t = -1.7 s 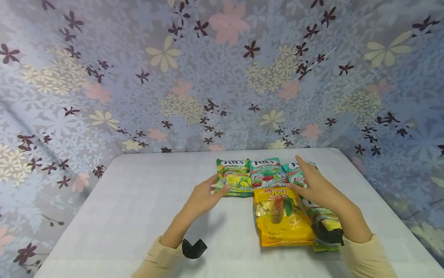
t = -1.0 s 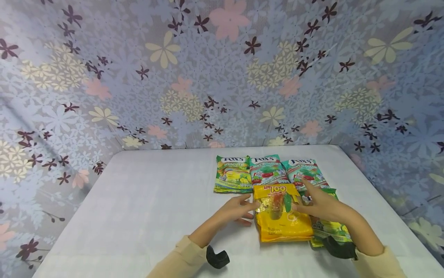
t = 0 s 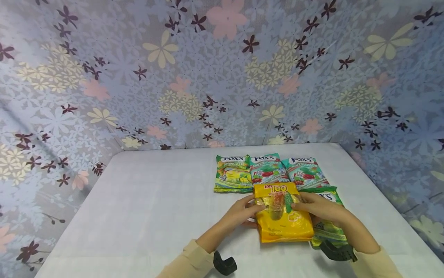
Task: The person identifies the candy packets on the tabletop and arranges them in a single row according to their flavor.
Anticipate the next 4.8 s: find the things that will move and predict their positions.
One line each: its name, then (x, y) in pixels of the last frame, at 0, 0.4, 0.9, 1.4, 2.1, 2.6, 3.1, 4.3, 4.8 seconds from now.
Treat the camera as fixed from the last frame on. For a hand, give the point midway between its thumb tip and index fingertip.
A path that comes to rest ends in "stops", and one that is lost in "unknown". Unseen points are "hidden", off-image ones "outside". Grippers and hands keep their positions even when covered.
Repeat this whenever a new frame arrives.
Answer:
yellow Lot 100 mango candy packet: (282, 212) (281, 213) (279, 211) (267, 206) (258, 201) (252, 199) (245, 198) (187, 178) (166, 174)
left hand: (267, 200) (266, 201) (264, 199) (252, 194) (242, 191) (237, 189) (230, 187) (175, 171) (155, 168)
right hand: (296, 200) (300, 197) (300, 198) (290, 193) (281, 189) (275, 190) (268, 187) (210, 170) (189, 169)

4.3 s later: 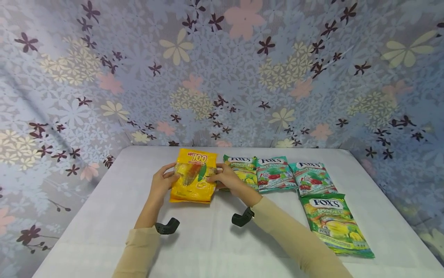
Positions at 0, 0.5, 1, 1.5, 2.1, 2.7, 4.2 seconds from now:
yellow Lot 100 mango candy packet: (194, 176) (174, 171) (167, 171) stops
left hand: (183, 168) (163, 164) (157, 165) (157, 166) (156, 164) (189, 146) (226, 170)
right hand: (217, 170) (196, 167) (190, 166) (190, 167) (195, 165) (221, 158) (259, 169)

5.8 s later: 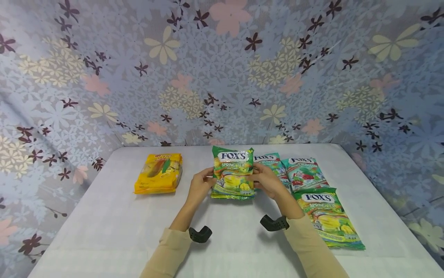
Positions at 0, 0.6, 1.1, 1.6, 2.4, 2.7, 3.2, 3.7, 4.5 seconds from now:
green Fox's Spring Tea candy packet: (233, 173) (232, 172) (233, 172) (232, 172) (218, 175) (210, 172) (204, 172) stops
left hand: (222, 172) (222, 174) (222, 174) (221, 175) (207, 173) (201, 171) (197, 174) (196, 174) (206, 172)
right hand: (253, 169) (250, 168) (250, 169) (249, 170) (233, 169) (225, 169) (217, 169) (217, 172) (224, 166)

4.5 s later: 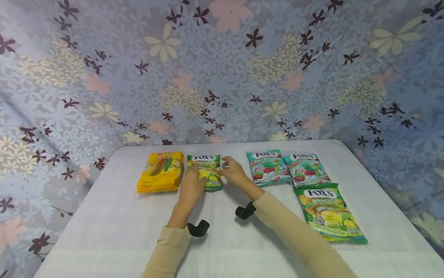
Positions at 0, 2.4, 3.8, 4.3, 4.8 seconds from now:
green Fox's Spring Tea candy packet: (329, 212) (329, 223) (287, 207) (269, 194) (253, 180)
left hand: (208, 170) (311, 220) (277, 202) (258, 188) (242, 176)
right hand: (225, 164) (348, 213) (302, 198) (285, 184) (270, 171)

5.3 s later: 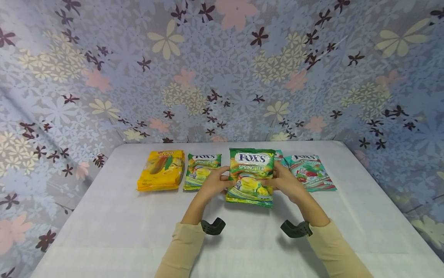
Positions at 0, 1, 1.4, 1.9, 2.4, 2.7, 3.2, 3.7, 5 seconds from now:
green Fox's Spring Tea candy packet: (250, 178) (248, 177) (248, 178) (247, 178) (247, 179) (247, 179) (240, 172) stops
left hand: (240, 174) (237, 175) (237, 175) (236, 175) (236, 177) (237, 177) (232, 170) stops
right hand: (266, 170) (264, 174) (263, 174) (263, 175) (262, 176) (262, 176) (257, 165) (253, 167) (253, 168)

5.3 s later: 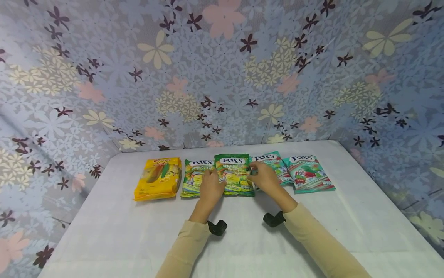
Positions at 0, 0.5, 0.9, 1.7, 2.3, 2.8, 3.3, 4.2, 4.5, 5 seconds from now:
teal Fox's Mint Blossom candy packet: (273, 168) (267, 172) (268, 172) (269, 172) (269, 172) (273, 172) (272, 168) (258, 168) stops
left hand: (226, 175) (229, 172) (252, 171) (260, 167) (263, 170) (267, 171) (261, 163) (248, 164) (246, 163) (244, 162)
right hand: (253, 170) (275, 170) (287, 168) (287, 167) (286, 168) (292, 166) (289, 161) (277, 160) stops

